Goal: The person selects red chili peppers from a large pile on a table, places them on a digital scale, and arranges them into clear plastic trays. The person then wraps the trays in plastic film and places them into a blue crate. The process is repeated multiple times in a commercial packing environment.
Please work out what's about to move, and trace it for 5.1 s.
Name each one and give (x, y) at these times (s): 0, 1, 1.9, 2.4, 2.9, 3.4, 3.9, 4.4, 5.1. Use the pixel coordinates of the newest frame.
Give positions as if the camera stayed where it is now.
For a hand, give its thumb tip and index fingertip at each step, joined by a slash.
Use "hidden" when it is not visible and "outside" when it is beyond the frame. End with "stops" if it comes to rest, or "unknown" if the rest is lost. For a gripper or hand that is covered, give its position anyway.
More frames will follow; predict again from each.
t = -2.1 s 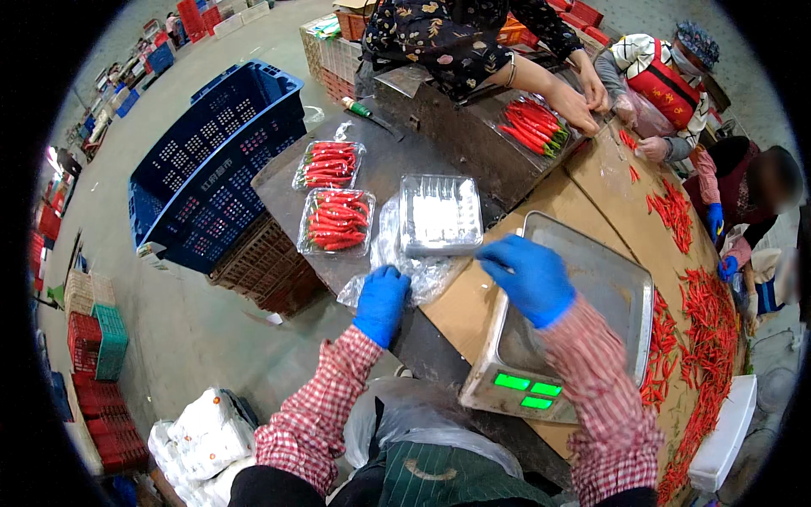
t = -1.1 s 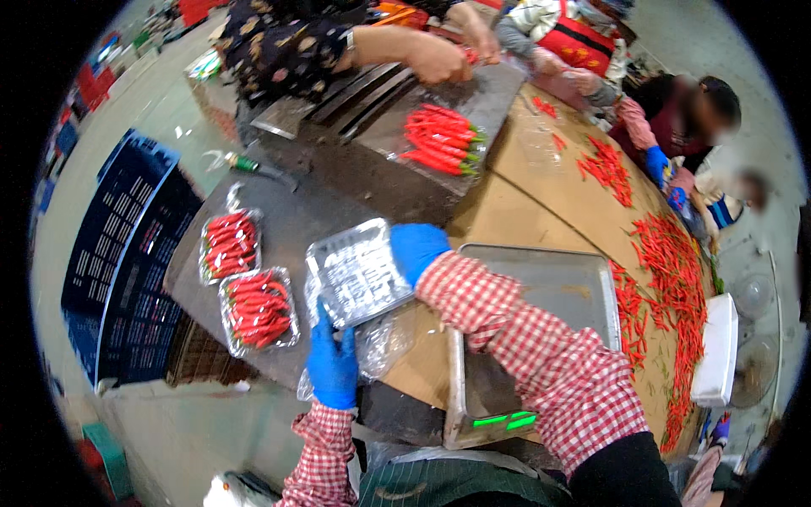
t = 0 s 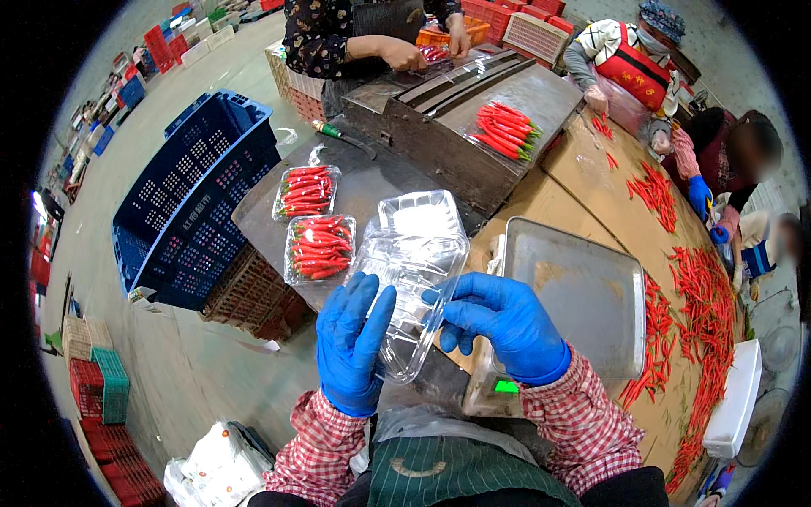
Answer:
clear plastic tray: (405, 302) (407, 317) (412, 316) (418, 317) (575, 307) (569, 307) stops
left hand: (383, 332)/(391, 290) (374, 353)/(400, 319) (394, 357)/(412, 323) (388, 360)/(364, 310) (364, 227)/(340, 202) (411, 282)/(408, 245) outside/(573, 454) (609, 457)/(626, 436) (593, 455)/(599, 443)
right hand: (449, 310)/(431, 300) (465, 309)/(444, 305) (460, 310)/(447, 307) (421, 383)/(419, 368) (614, 343)/(616, 333) (540, 402)/(543, 390) (473, 468)/(467, 453) (576, 461)/(571, 458) (639, 364)/(642, 359)

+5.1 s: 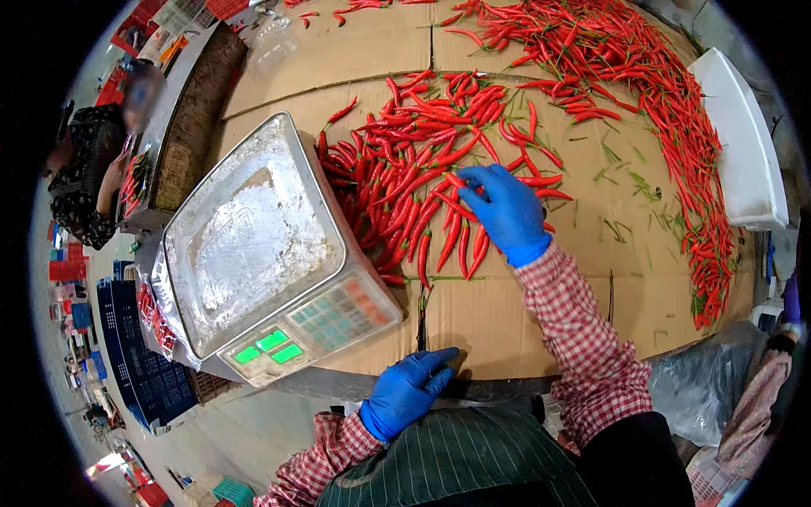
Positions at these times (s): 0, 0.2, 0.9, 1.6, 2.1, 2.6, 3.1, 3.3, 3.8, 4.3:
bunch of red chili peppers: hidden hidden (434, 322) (455, 304) (414, 321) (424, 336) (402, 342) (424, 340) (413, 344) (409, 343)
left hand: (448, 375)/(455, 351) (448, 370)/(455, 344) (445, 329)/(453, 309) (460, 317)/(454, 264) (428, 326)/(433, 309) (429, 341)/(440, 314) (405, 334)/(423, 313) (418, 332)/(441, 316) (423, 345)/(434, 314) (411, 333)/(431, 304)
right hand: (461, 195)/(468, 181) (460, 218)/(469, 204) (423, 186)/(416, 172) (467, 290)/(458, 276) (459, 211)/(455, 192) (444, 288)/(433, 260) (440, 249)/(429, 234) (455, 347)/(433, 337) (458, 271)/(450, 254) (472, 298)/(456, 280)

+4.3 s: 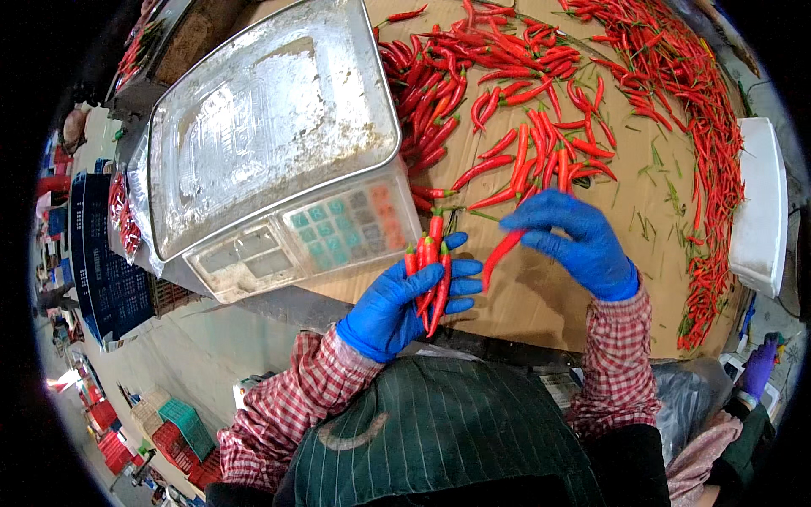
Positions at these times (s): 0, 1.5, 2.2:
bunch of red chili peppers: (428, 279) (220, 145) (219, 149)
left hand: (440, 267)/(459, 240) (215, 182)/(211, 114) (192, 147)/(208, 118)
right hand: (519, 243)/(509, 218) (494, 270)/(483, 249) (504, 263)/(493, 242)

